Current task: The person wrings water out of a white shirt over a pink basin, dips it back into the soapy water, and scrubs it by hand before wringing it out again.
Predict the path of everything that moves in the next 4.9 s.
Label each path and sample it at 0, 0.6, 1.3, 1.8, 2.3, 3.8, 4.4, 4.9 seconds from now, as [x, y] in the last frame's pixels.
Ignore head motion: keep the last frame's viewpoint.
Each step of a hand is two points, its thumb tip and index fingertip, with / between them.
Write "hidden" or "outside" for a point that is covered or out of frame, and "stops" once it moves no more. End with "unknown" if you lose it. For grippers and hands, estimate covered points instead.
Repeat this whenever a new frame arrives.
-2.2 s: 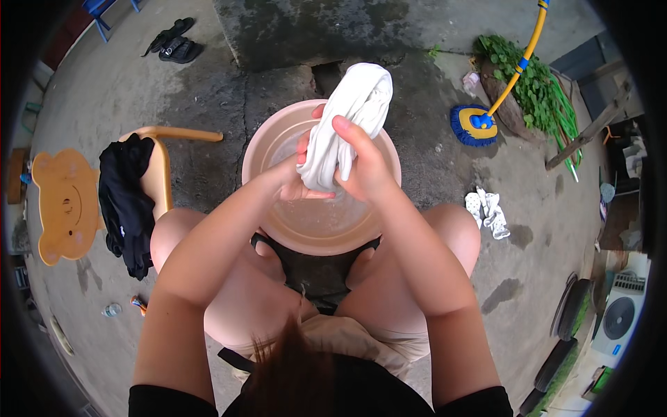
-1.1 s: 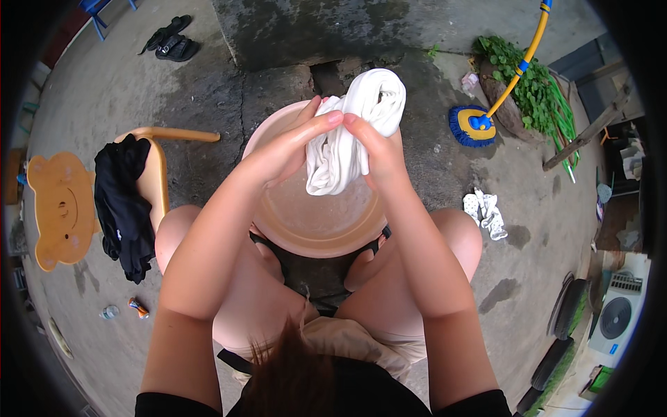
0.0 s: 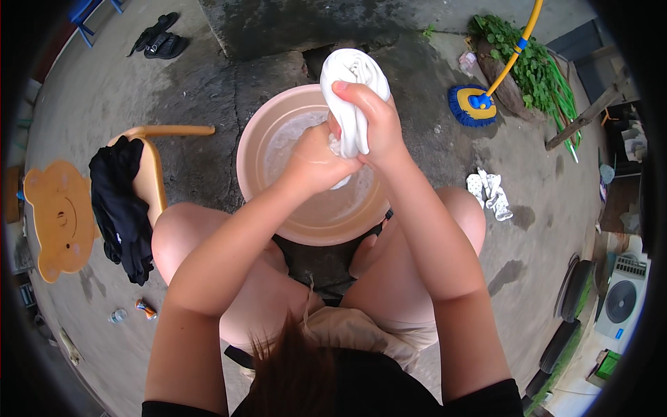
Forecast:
white shirt: [352, 104] [327, 119] [309, 106] [321, 122] [349, 124] [315, 151] [314, 139] [319, 170]
left hand: [365, 161]/[353, 131] [286, 91]/[290, 90] [296, 85]/[313, 85] [262, 64]/[282, 71] [280, 142]/[270, 145] [249, 134]/[248, 129] [288, 155]/[283, 154] [291, 184]/[286, 184]
right hand: [338, 87]/[331, 86] [375, 129]/[373, 93] [323, 129]/[334, 113] [400, 98]/[387, 89] [434, 88]/[412, 84] [373, 126]/[378, 124] [358, 159]/[354, 152] [342, 197]/[341, 198]

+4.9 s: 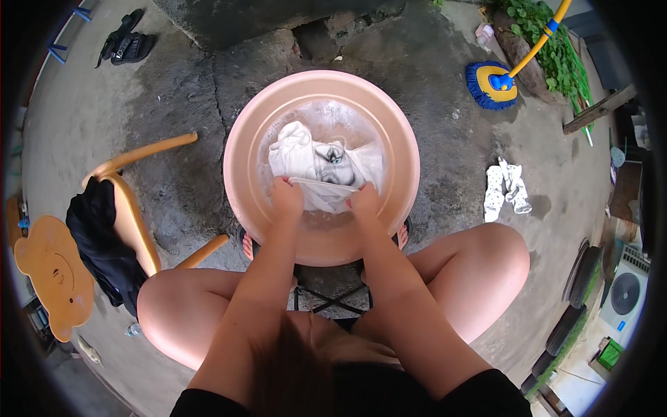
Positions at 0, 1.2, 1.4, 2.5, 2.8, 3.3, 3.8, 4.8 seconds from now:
white shirt: [325, 167] [324, 160] [322, 170] [309, 181] [318, 178] [345, 222] [334, 177] [344, 202]
left hand: [294, 185]/[289, 185] [280, 172]/[281, 169] [280, 190]/[281, 186] [287, 205]/[285, 199] [259, 154]/[258, 151] [68, 104]/[86, 86] [228, 148]/[225, 154] [261, 218]/[305, 117]
right hand: [353, 197]/[352, 196] [367, 171]/[368, 170] [368, 183]/[370, 181] [340, 202]/[346, 201] [372, 167]/[365, 171] [609, 110]/[557, 126] [428, 119]/[425, 102] [403, 129]/[387, 123]

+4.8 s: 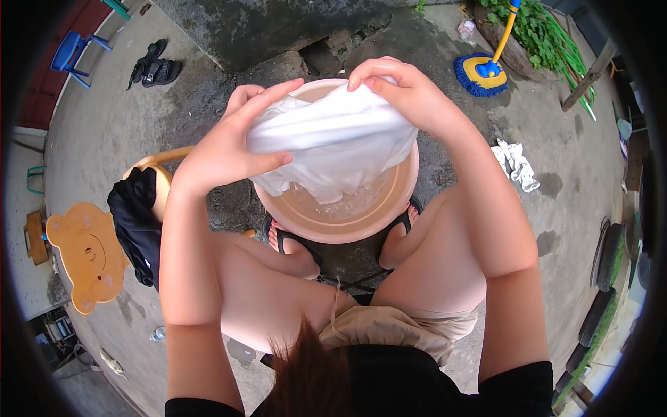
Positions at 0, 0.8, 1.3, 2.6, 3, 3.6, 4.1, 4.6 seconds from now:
white shirt: [331, 141] [309, 117] [333, 143] [307, 129] [316, 118] [324, 150] [332, 139] [312, 115]
left hand: [275, 158]/[298, 86] [272, 59]/[293, 65] [308, 77]/[328, 95] [273, 96]/[304, 96] [268, 99]/[286, 103] [296, 121]/[295, 116] [318, 123]/[319, 119] [255, 84]/[288, 91]
right hand: [363, 88]/[353, 88] [311, 73]/[311, 83] [308, 73]/[333, 95] [329, 159]/[338, 146] [362, 108]/[358, 104] [315, 115]/[327, 132] [334, 148]/[334, 127] [355, 93]/[350, 112]

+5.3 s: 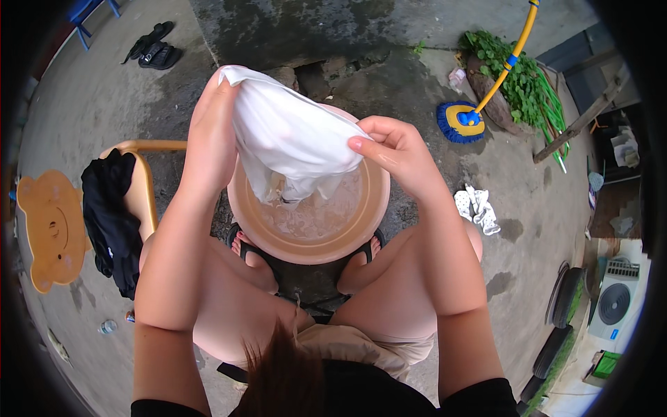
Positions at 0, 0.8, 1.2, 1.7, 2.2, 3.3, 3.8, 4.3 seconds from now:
white shirt: [292, 136] [316, 145] [334, 153] [310, 143] [300, 160] [305, 156] [351, 111] [368, 134]
left hand: [234, 77]/[257, 76] [256, 94]/[266, 91] [297, 178]/[315, 150] [277, 126]/[275, 130] [297, 81]/[310, 113] [304, 96]/[326, 109] [339, 188]/[346, 135] [365, 176]/[367, 164]
right hand: [349, 144]/[342, 140] [376, 120]/[367, 123] [368, 147]/[354, 120] [360, 145]/[353, 144] [304, 137]/[315, 148] [333, 112]/[306, 125] [326, 119]/[320, 89] [387, 78]/[356, 124]

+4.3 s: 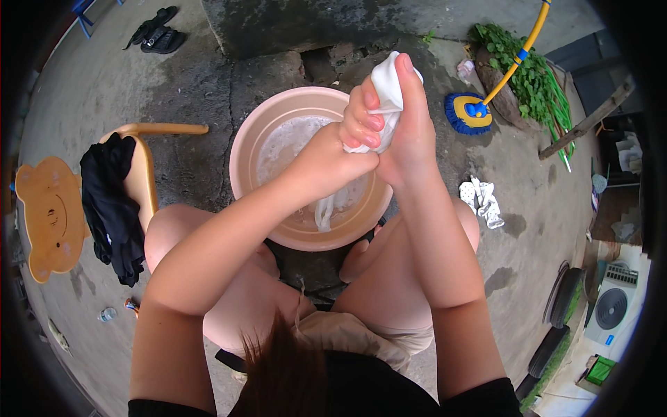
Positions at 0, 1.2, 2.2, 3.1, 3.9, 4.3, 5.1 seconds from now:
white shirt: [380, 115] [378, 132] [320, 125] [368, 139] [353, 122] [332, 128] [345, 132]
left hand: [375, 159]/[376, 147] [380, 164]/[383, 153] [313, 100]/[322, 102] [340, 169]/[333, 163] [312, 79]/[307, 85] [321, 82]/[315, 83] [331, 86]/[354, 115]
right hand: [403, 57]/[370, 103] [374, 78]/[377, 135] [367, 111]/[359, 91] [377, 100]/[359, 102] [406, 94]/[392, 86] [365, 117]/[360, 114] [349, 79]/[351, 101]

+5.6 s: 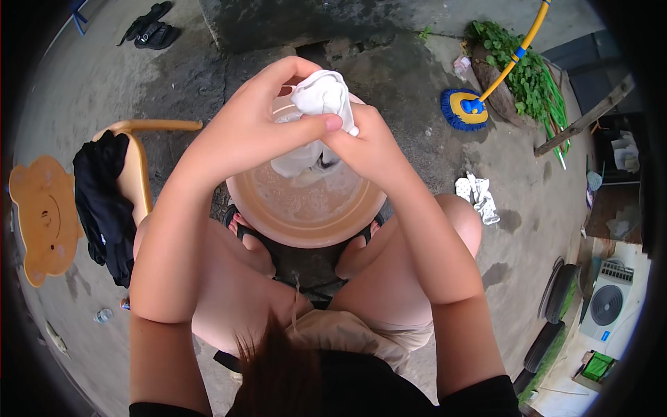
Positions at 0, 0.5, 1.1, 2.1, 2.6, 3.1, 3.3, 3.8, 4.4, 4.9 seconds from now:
white shirt: [318, 113] [379, 112] [369, 99] [351, 95] [359, 91] [366, 97] [348, 92] [334, 101] [349, 110] [345, 133]
left hand: [326, 129]/[324, 89] [390, 155]/[388, 134] [370, 143]/[366, 128] [353, 168]/[353, 117] [373, 167]/[368, 139] [369, 151]/[359, 130] [352, 112]/[349, 107] [316, 85]/[327, 97] [362, 176]/[355, 96] [366, 144]/[366, 111]
right hand: [309, 124]/[303, 118] [389, 51]/[362, 97] [391, 58]/[356, 79] [322, 106]/[316, 77] [364, 67]/[350, 109] [369, 60]/[345, 89] [381, 61]/[348, 77] [315, 143]/[316, 116] [353, 102]/[343, 73] [330, 100]/[368, 66]

